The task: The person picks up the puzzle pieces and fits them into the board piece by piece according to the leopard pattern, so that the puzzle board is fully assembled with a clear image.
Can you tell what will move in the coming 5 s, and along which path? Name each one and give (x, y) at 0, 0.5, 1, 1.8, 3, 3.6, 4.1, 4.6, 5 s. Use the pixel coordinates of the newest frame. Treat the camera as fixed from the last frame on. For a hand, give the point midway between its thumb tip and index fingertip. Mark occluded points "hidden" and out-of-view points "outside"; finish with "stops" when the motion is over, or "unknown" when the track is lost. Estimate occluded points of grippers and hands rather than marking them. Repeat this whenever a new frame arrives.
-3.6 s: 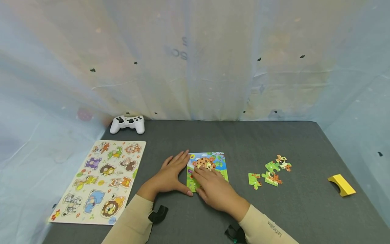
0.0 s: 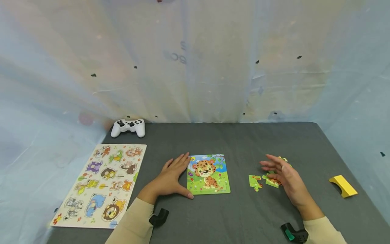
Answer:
green corner puzzle piece with leopard tail: (255, 181) (255, 181) (257, 174) (243, 178) (221, 179) (221, 186) stops
right hand: (272, 162) (251, 183) (256, 174) (243, 179) (217, 177) (214, 192) (216, 194) (224, 183) (257, 158)

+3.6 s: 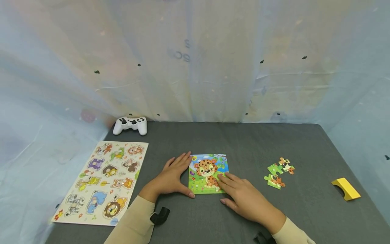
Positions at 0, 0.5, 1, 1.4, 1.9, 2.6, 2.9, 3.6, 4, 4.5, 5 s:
green grass corner puzzle piece: (275, 169) (275, 169) (275, 169) (275, 169) (275, 169) (275, 170) (275, 170) (274, 168) (271, 165) (251, 172) (226, 180)
right hand: (216, 191) (217, 194) (226, 183) (260, 159) (287, 151) (271, 170) (272, 170) (269, 169) (267, 163) (247, 167) (222, 176)

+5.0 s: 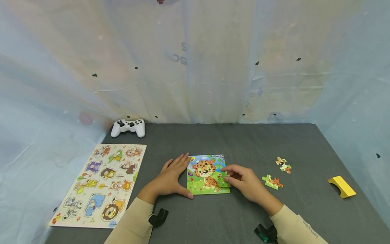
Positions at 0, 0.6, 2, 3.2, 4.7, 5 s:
green grass corner puzzle piece: (224, 180) (200, 181) (195, 187) stops
right hand: (220, 176) (195, 178) (193, 185) (257, 161) (280, 163) (281, 165)

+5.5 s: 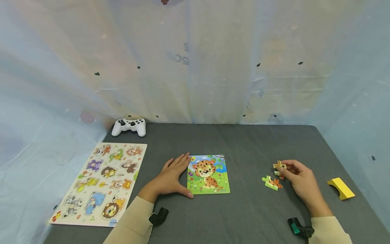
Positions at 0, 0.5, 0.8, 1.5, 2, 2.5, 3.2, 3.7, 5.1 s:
leopard face puzzle piece: (280, 169) (253, 174) (238, 175) (208, 170) stops
right hand: (277, 167) (250, 168) (235, 171) (207, 169) (206, 171) (202, 181) (210, 170) (244, 159) (265, 179)

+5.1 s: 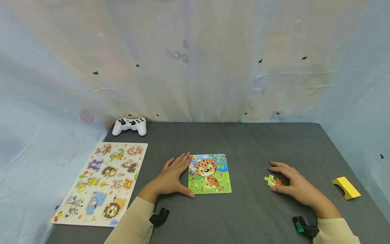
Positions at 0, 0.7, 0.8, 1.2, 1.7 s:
green and orange leopard body puzzle piece: (274, 181) (262, 176) (257, 175) (241, 178) (217, 182)
right hand: (267, 179) (256, 175) (253, 175) (239, 178) (217, 179)

